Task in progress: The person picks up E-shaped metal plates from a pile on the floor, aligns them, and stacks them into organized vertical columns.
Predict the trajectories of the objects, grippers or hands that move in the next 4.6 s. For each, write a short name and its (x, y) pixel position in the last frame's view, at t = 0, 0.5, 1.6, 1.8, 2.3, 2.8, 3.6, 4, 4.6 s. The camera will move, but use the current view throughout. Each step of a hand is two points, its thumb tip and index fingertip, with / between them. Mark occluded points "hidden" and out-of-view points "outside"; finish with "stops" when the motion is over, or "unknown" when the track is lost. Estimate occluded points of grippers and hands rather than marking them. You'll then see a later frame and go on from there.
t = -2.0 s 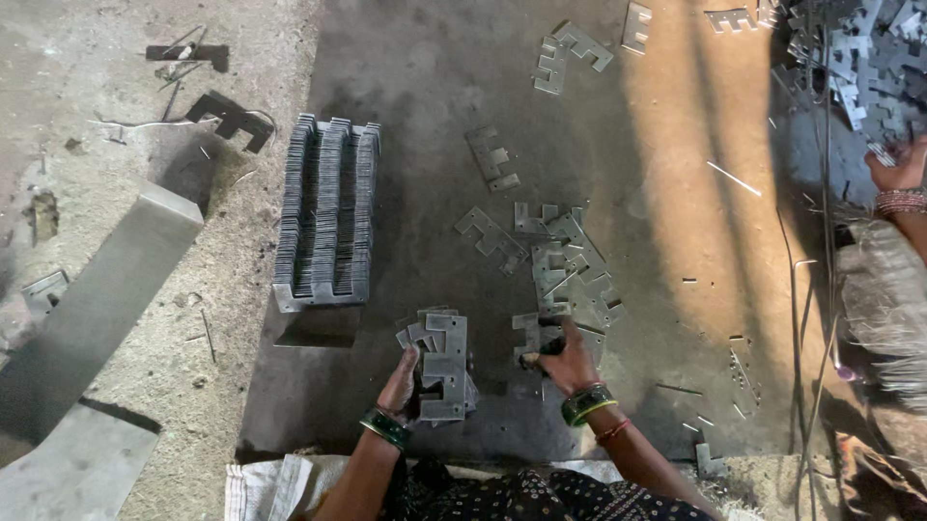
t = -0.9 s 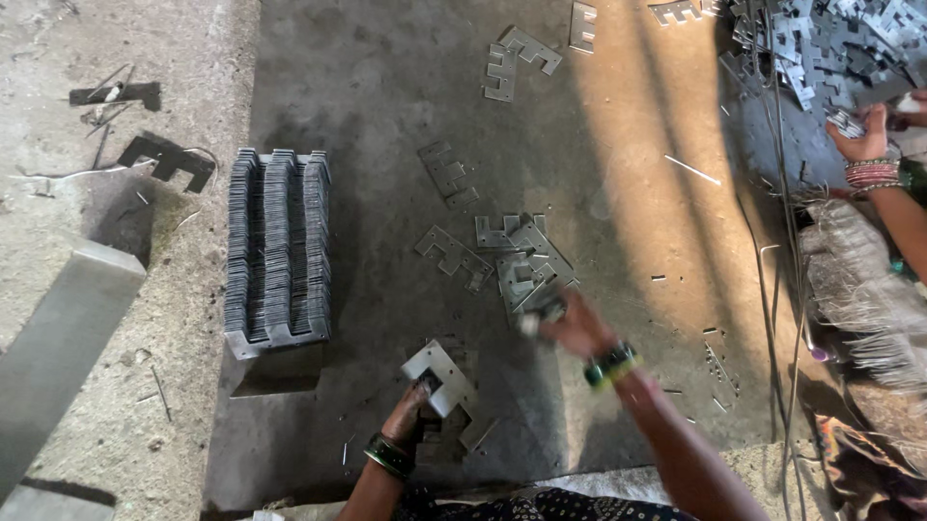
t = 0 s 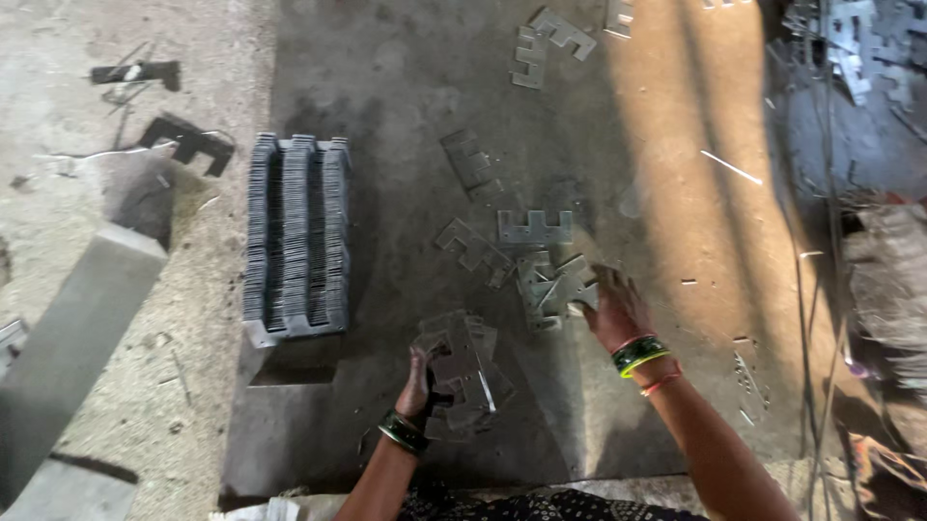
bunch of E-shaped metal plates: (459, 373) (456, 375) (449, 382) (452, 375) (456, 379) (452, 381) (482, 376) (488, 386) (492, 398)
left hand: (411, 348)/(425, 347) (414, 361)/(443, 350) (405, 358)/(454, 350) (412, 356)/(449, 356) (426, 373)/(452, 344) (429, 376)/(443, 348) (445, 356)/(479, 355) (470, 373)/(479, 359) (490, 395)/(493, 366)
right hand: (576, 301)/(591, 264) (598, 301)/(598, 291) (498, 417)/(464, 409) (529, 321)/(532, 285) (613, 338)/(622, 311) (606, 330)/(631, 302) (602, 347)/(585, 327) (530, 401)/(532, 368) (512, 391)/(536, 375)

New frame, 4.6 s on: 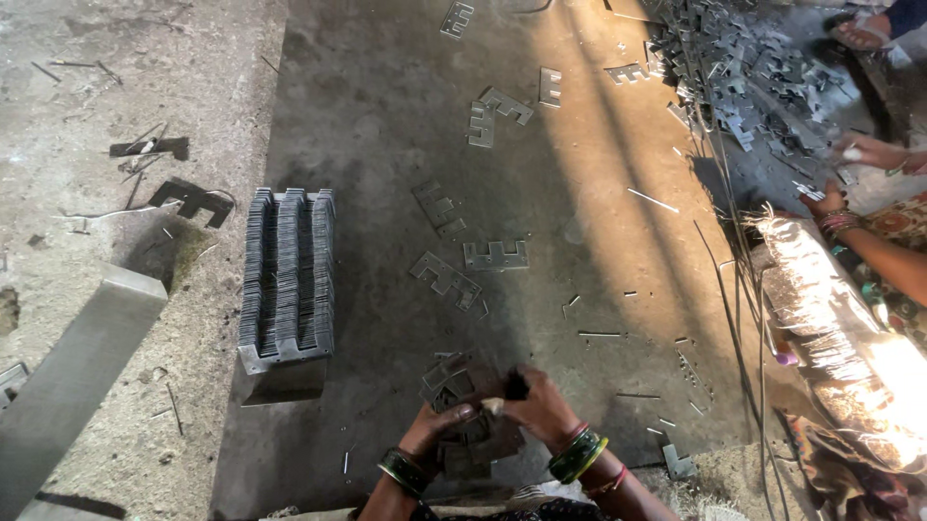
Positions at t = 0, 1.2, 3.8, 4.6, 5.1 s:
bunch of E-shaped metal plates: (471, 412) (477, 395) hidden (493, 406) (493, 395)
left hand: (468, 405)/(470, 386) (457, 401)/(456, 381) (463, 343)/(461, 336) (479, 440)/(472, 387) (467, 416)/(472, 382)
right hand: (488, 403)/(509, 388) (573, 363)/(569, 348) (891, 162)/outside (489, 434)/(522, 375) (502, 436)/(530, 375)

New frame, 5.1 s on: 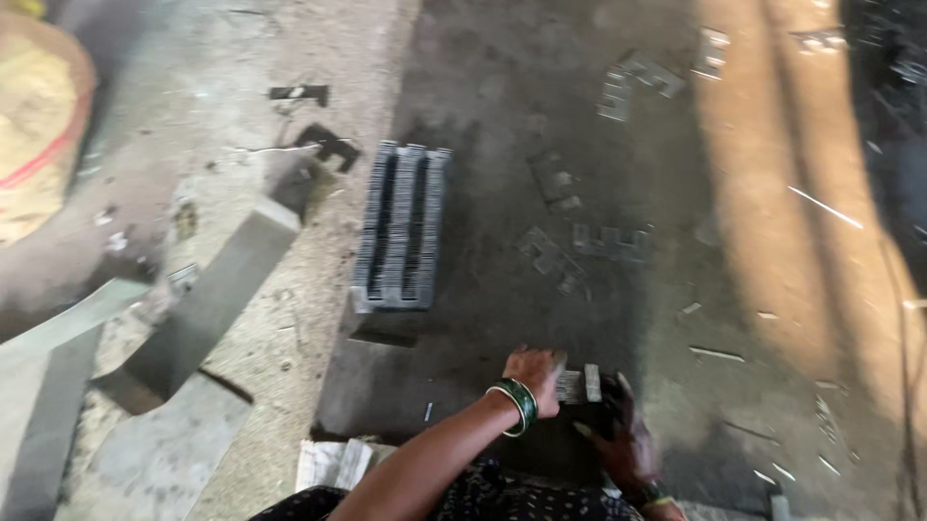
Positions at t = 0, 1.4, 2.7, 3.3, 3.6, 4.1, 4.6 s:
bent wire rake: hidden hidden (846, 109) (837, 81) (737, 156) outside (665, 247)
E-shaped metal plate: (711, 54) (711, 54) (711, 54) (711, 54) (684, 21) hidden hidden
E-shaped metal plate: (815, 41) (815, 41) (815, 41) (815, 41) (699, 93) hidden hidden
E-shaped metal plate: outside outside outside outside outside outside (575, 190)
left hand: (544, 398)/(556, 366) (392, 295)/(392, 260) (540, 267)/(511, 226) (531, 271)/(502, 226) (535, 276)/(505, 229) (548, 287)/(515, 238) (555, 276)/(526, 223)
right hand: (577, 427)/(620, 374) outside (798, 151)/(831, 146) (791, 135)/(813, 128) (721, 242)/(747, 222) (644, 43)/(656, 35) (722, 351)/(735, 314)

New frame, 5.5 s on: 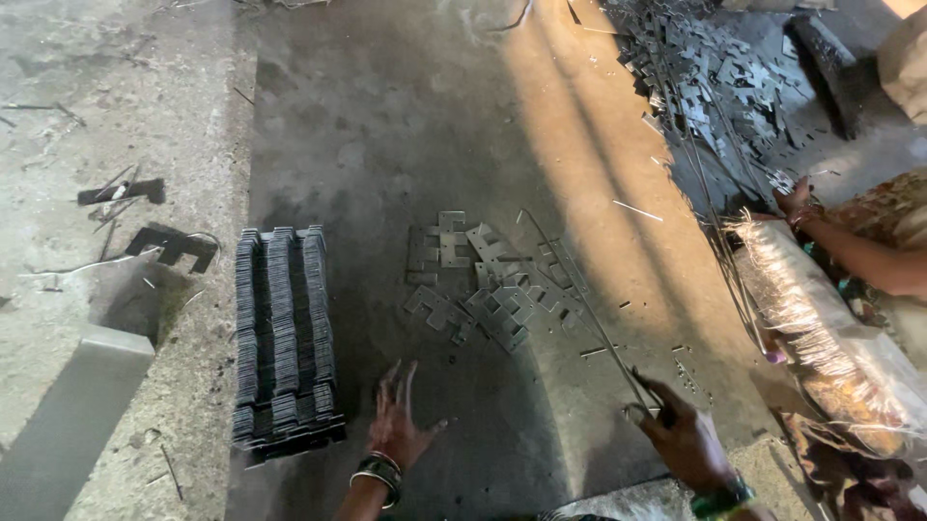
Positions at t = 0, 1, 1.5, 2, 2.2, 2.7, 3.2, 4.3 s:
bent wire rake: (587, 311) (674, 343) (624, 326) (554, 289) (587, 368) (635, 264) (603, 275) (681, 298)
E-shaped metal plate: hidden hidden hidden (601, 186) (601, 186) (601, 186) (572, 228) (549, 296)
left hand: (449, 422)/(410, 358) (471, 409)/(432, 355) (449, 409)/(403, 353) (452, 405)/(409, 348) (457, 412)/(419, 368) (464, 425)/(441, 379) (466, 430)/(444, 386) (476, 409)/(443, 375)
right hand: (635, 413)/(642, 377) (708, 443)/(722, 412) (684, 431)/(686, 384) (598, 382)/(605, 348) (643, 494)/(643, 444) (648, 351)/(663, 316) (607, 359)/(619, 327) (674, 488)/(692, 461)

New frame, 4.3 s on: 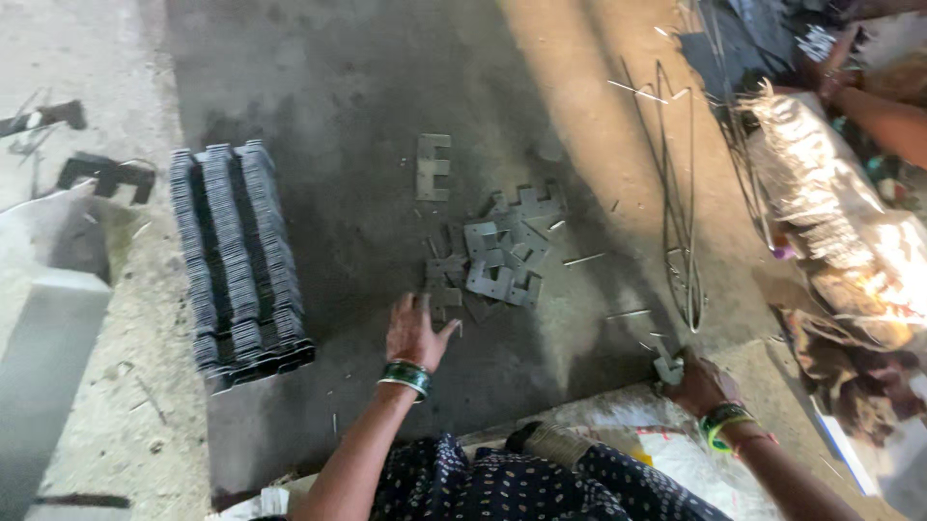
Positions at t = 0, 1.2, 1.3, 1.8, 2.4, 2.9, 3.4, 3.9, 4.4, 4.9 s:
bunch of E-shaped metal plates: hidden (434, 314) (433, 309) (426, 319) (431, 333) (433, 326) (431, 323) (427, 322) (431, 326) (424, 327)
E-shaped metal plate: (527, 203) (527, 203) (527, 203) (527, 203) (527, 203) (527, 203) (527, 203) (527, 203) (526, 203) (497, 269)
left hand: (459, 324)/(424, 293) (414, 294)/(422, 286) (431, 298)/(431, 287) (417, 306)/(399, 299) (381, 309)/(396, 313) (385, 296)/(440, 299) (379, 294)/(441, 289) (372, 295)/(429, 285) (371, 303)/(417, 296) (369, 304)/(424, 293)
right hand: (660, 385)/(680, 359) (507, 272)/(507, 259) (497, 267)/(510, 234) (494, 266)/(515, 219) (475, 262)/(464, 220) (494, 275)/(477, 259) (521, 243)/(512, 227) (493, 261)/(499, 214) (529, 228)/(518, 197) (514, 250)/(495, 231)

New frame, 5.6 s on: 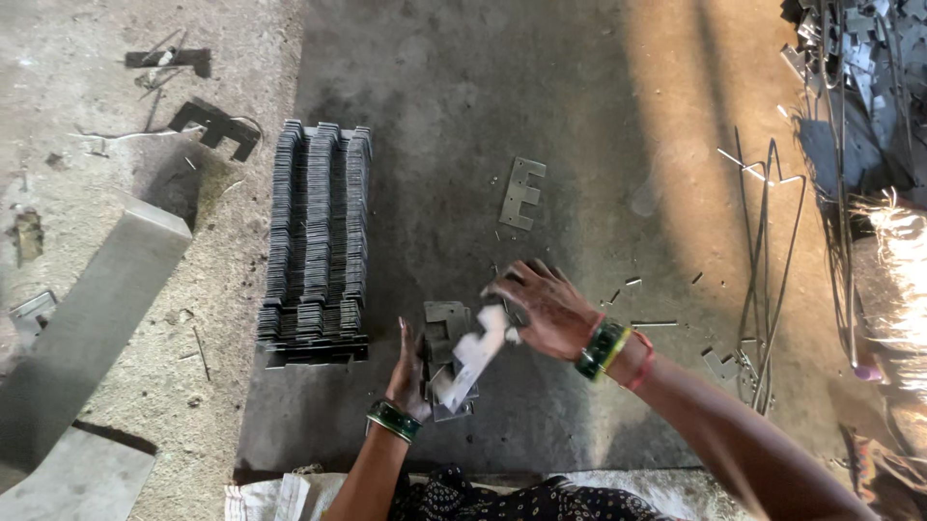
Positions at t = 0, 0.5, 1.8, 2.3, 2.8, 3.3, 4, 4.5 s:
bunch of E-shaped metal plates: (449, 359) (432, 363) (425, 347) (413, 346) (418, 337) (479, 362) (493, 385) (489, 367)
left hand: (396, 326)/(428, 330) (384, 329)/(426, 327) (369, 325)/(409, 312) (348, 333)/(372, 322) (360, 317)/(417, 299) (452, 321)/(464, 327) (483, 340)/(503, 343) (489, 344)/(507, 348)
right hand: (526, 333)/(506, 293) (531, 329)/(540, 299) (501, 223)/(545, 188) (529, 320)/(536, 297) (607, 331)/(624, 334) (620, 368)/(601, 328) (520, 395)/(540, 320) (507, 401)/(524, 373)

